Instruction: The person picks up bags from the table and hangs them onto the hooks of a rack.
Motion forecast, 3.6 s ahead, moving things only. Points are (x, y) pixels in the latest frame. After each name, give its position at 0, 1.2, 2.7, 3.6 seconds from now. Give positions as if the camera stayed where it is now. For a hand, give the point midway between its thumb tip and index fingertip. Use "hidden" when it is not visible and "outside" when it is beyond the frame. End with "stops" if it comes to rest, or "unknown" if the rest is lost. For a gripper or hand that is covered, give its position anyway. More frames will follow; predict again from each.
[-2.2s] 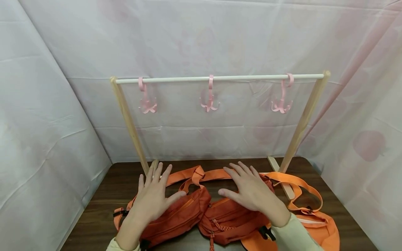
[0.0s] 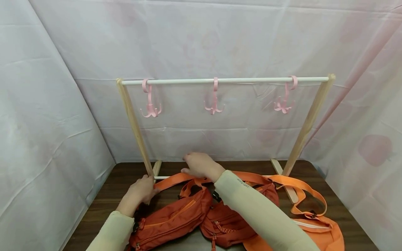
rust waist bag with orange zipper: (171, 221) (171, 223) (167, 224) (163, 212)
left hand: (154, 187) (151, 194) (142, 172) (122, 155)
right hand: (180, 167) (189, 175) (190, 155) (181, 140)

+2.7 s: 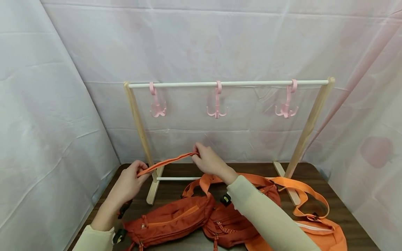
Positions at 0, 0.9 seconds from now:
rust waist bag with orange zipper: (171, 221) (167, 208)
left hand: (146, 172) (128, 155)
right hand: (193, 156) (184, 141)

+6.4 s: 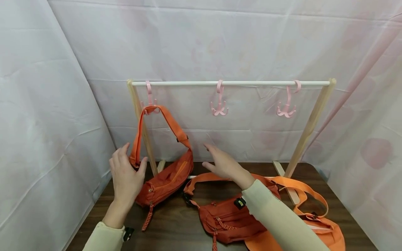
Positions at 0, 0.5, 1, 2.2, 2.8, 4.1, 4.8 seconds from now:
left hand: (134, 152) (143, 154) (163, 159) (207, 172) (209, 179) (205, 175) (210, 171)
right hand: (202, 155) (217, 160) (229, 161) (239, 170) (237, 176) (239, 172) (234, 171)

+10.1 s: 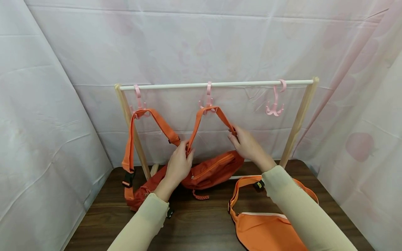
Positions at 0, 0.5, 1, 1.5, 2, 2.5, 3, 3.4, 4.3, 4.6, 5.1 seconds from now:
left hand: (192, 145) (190, 150) (189, 153) (187, 158) (186, 163) (188, 166) (199, 170) (218, 176) (240, 181) (244, 181) (246, 181)
right hand: (227, 133) (232, 135) (238, 142) (243, 153) (246, 159) (252, 163) (263, 164) (272, 167) (284, 176) (285, 179) (281, 184)

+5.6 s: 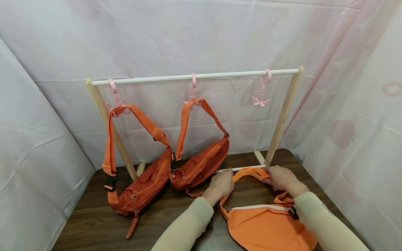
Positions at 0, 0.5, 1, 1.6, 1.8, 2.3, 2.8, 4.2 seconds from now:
bright orange waist bag: (271, 229) (272, 230) (272, 231) (271, 232) (268, 231) (258, 218) (258, 199) (260, 168)
left hand: (232, 180) (227, 177) (231, 169) (235, 150) (235, 148) (241, 146) (239, 128) (244, 92)
right hand: (265, 181) (265, 173) (266, 162) (262, 155) (261, 152) (266, 143) (273, 125) (281, 94)

